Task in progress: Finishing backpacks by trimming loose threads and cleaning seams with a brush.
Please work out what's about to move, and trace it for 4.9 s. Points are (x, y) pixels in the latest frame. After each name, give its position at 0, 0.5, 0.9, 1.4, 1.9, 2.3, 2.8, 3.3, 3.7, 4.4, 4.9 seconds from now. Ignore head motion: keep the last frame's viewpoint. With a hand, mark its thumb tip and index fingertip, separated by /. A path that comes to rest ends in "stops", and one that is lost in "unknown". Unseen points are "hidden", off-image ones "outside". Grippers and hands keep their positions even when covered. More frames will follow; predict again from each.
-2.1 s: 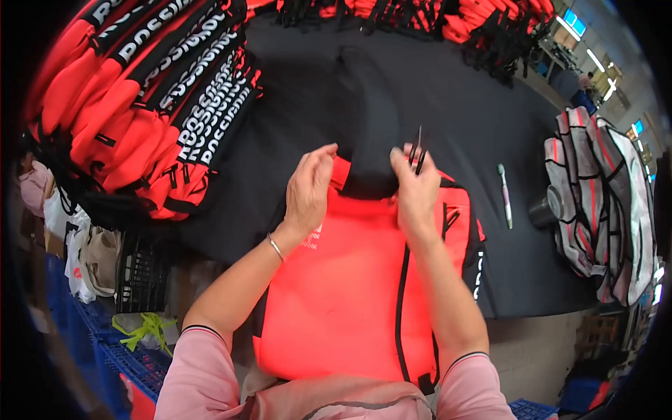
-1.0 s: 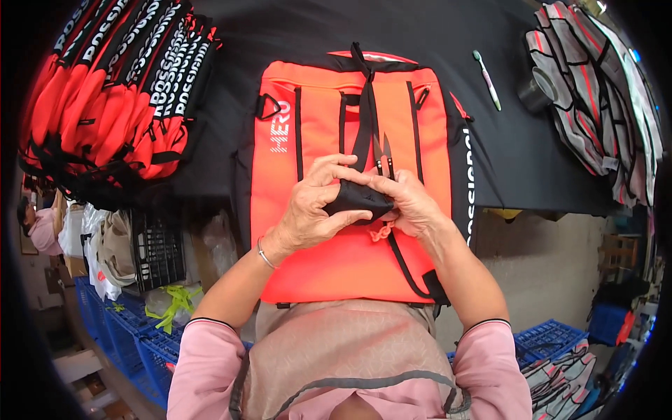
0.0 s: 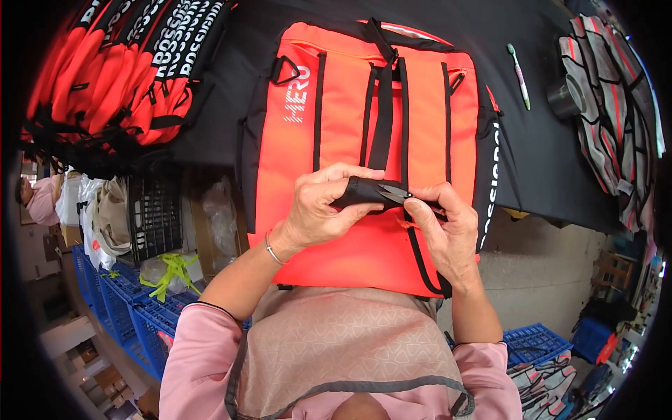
thread snips with orange cord: (404, 196) (409, 200) (453, 191) (394, 229) (441, 198) (431, 186) (408, 196) (425, 242) (416, 244) (415, 246) (418, 235)
left hand: (374, 206)/(382, 193) (373, 210)/(379, 197) (336, 248)/(344, 236) (340, 223)/(341, 230) (369, 218)/(371, 223) (389, 250)/(388, 223) (370, 233)/(385, 227) (363, 231)/(381, 232) (360, 229)/(372, 229) (357, 230)/(366, 233) (369, 232)/(381, 225)
right hand: (407, 203)/(414, 196) (408, 202)/(413, 197) (449, 186)/(444, 188) (385, 232)/(386, 211) (419, 197)/(421, 192) (407, 181)/(412, 200) (392, 202)/(395, 218) (415, 254)/(437, 237) (413, 254)/(432, 237) (411, 256)/(427, 239) (410, 246)/(419, 233)

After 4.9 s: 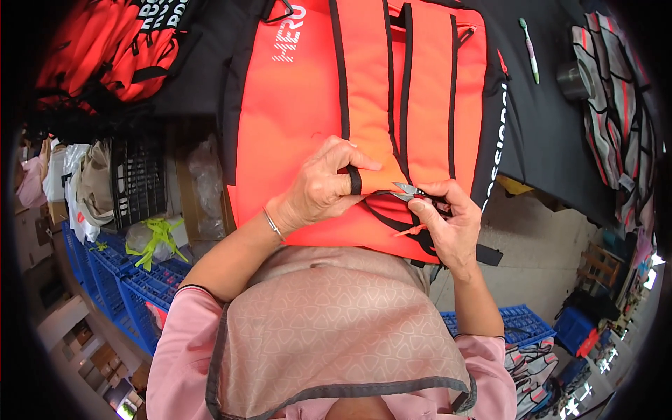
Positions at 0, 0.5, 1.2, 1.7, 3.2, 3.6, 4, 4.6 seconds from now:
thread snips with orange cord: (417, 194) (421, 181) (421, 195) (419, 196) (417, 182) (416, 188) (410, 193) (408, 190)
left hand: (362, 189)/(376, 180) (373, 194)/(383, 175) (367, 193)/(387, 183) (360, 191)/(379, 187) (378, 199)/(388, 177) (371, 202)/(385, 183) stops
right hand: (408, 205)/(417, 192) (423, 183)/(419, 181) (413, 205)/(436, 198) (411, 206)/(432, 197) (417, 189)/(432, 185) (414, 191)/(419, 192) (409, 194)/(416, 194) (408, 193)/(413, 194)

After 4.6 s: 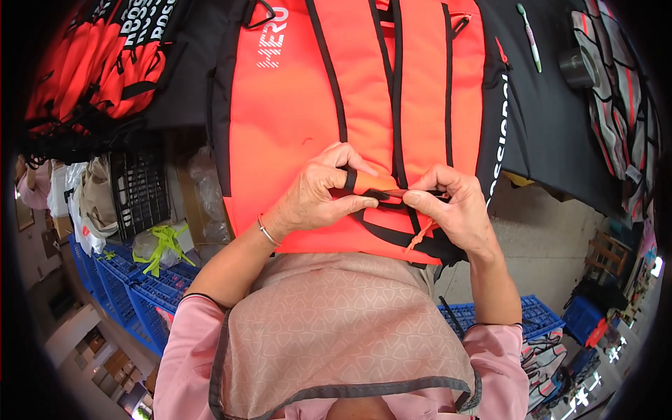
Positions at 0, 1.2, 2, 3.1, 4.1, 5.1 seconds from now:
neon red and black backpack: (355, 115) (357, 112) (357, 115) (360, 115) (366, 105) (365, 116)
thread snips with orange cord: (405, 194) (401, 138) (384, 232) (509, 202) (366, 33) (377, 22)
left hand: (370, 208)/(384, 187) (390, 188)/(373, 199) (388, 188)/(378, 198) (377, 254)/(371, 228) (283, 182)/(265, 169) (249, 115)/(229, 110)
right hand: (404, 197)/(410, 197) (397, 138)/(401, 134) (389, 221)/(382, 210) (486, 182)/(485, 176) (346, 32)/(353, 53) (353, 30)/(354, 51)

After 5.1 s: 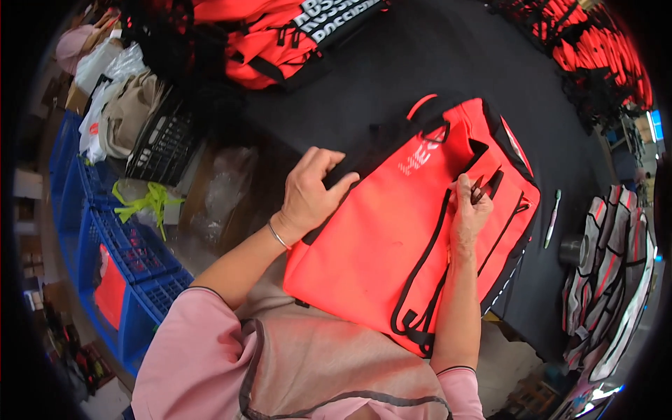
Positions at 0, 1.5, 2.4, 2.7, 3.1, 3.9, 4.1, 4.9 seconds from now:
neon red and black backpack: (415, 226) (414, 236) (423, 214) (438, 223) (439, 220) (410, 211) (394, 206) (407, 181)
thread snips with orange cord: (486, 187) (380, 169) (547, 282) (542, 280) (542, 268) (542, 276) stops
green and white toothbrush: (552, 219) (552, 219) (552, 219) (552, 219) (552, 219) (591, 246) (585, 264) (579, 265)
left hand: (350, 178)/(338, 162) (336, 253)/(320, 229) (305, 192)/(305, 190) (336, 159)/(342, 134) (501, 127)/(506, 110) (309, 201)/(305, 155) (293, 234)/(277, 179) (287, 141)/(300, 91)
right hand: (463, 174)/(451, 186) (365, 168)/(381, 190) (542, 271)/(542, 273) (540, 274)/(542, 275) (533, 269)/(539, 271) (580, 262)/(587, 261) (587, 275)/(586, 276) (583, 277)/(582, 278)

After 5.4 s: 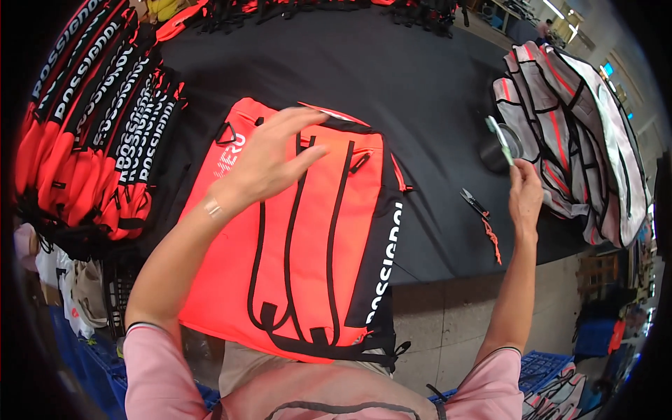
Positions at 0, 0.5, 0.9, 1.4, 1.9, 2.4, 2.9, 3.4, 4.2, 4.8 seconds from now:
neon red and black backpack: (294, 236) (279, 226) (273, 221) (280, 235) (286, 241) (291, 240) (282, 243) (276, 252) (261, 235) (263, 229)
green and white toothbrush: (503, 144) (348, 142) (349, 162) (346, 188) (347, 200) (352, 201) (326, 193) (350, 198) (294, 177) (274, 169)
left hand: (319, 151)/(318, 115) (335, 226)/(328, 183) (333, 231)/(329, 190) (326, 269)/(339, 230) (325, 276)/(342, 244) (324, 276)/(339, 243) (323, 269)/(332, 238) (273, 253)/(273, 224) (273, 240)/(274, 208) (274, 239)/(276, 210)
right hand: (514, 164)/(514, 162) (381, 152)/(382, 146) (381, 163)/(382, 159) (384, 192)/(383, 187) (387, 208)/(386, 203) (391, 213)/(392, 206) (353, 201)/(354, 196) (381, 202)/(383, 199) (326, 179)/(321, 175) (309, 172)/(303, 167)

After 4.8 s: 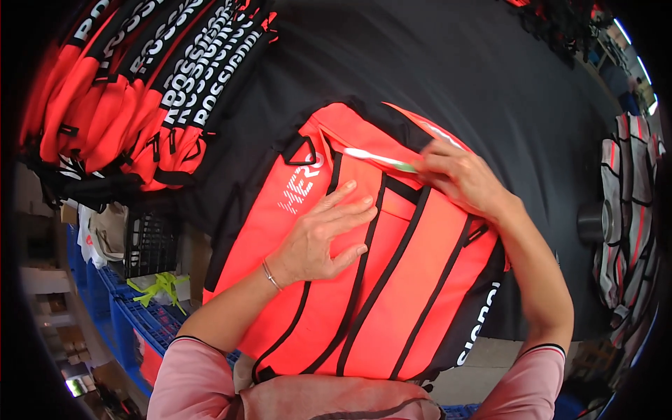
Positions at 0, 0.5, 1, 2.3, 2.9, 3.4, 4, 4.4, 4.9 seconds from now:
neon red and black backpack: (362, 250) (361, 246) (353, 247) (359, 243) (358, 252) (367, 256) (373, 280) (357, 290) (348, 268)
green and white toothbrush: (384, 161) (388, 165) (387, 167) (426, 180) (479, 212) (494, 239) (571, 294) (584, 279) (560, 334)
left hand: (359, 247)/(372, 214) (358, 251)/(373, 217) (363, 253)/(375, 217) (359, 253)/(375, 219) (396, 324)/(415, 272) (380, 337)/(402, 296) (378, 303)/(394, 276) (297, 273)/(309, 259) (231, 264)/(244, 249)
right hand: (426, 180)/(420, 170) (435, 184)/(432, 177) (424, 179)/(422, 172) (463, 192)/(460, 185) (515, 227)/(514, 223) (530, 255)/(527, 256) (569, 316)/(573, 310) (582, 297)/(585, 292) (550, 263)/(557, 247)

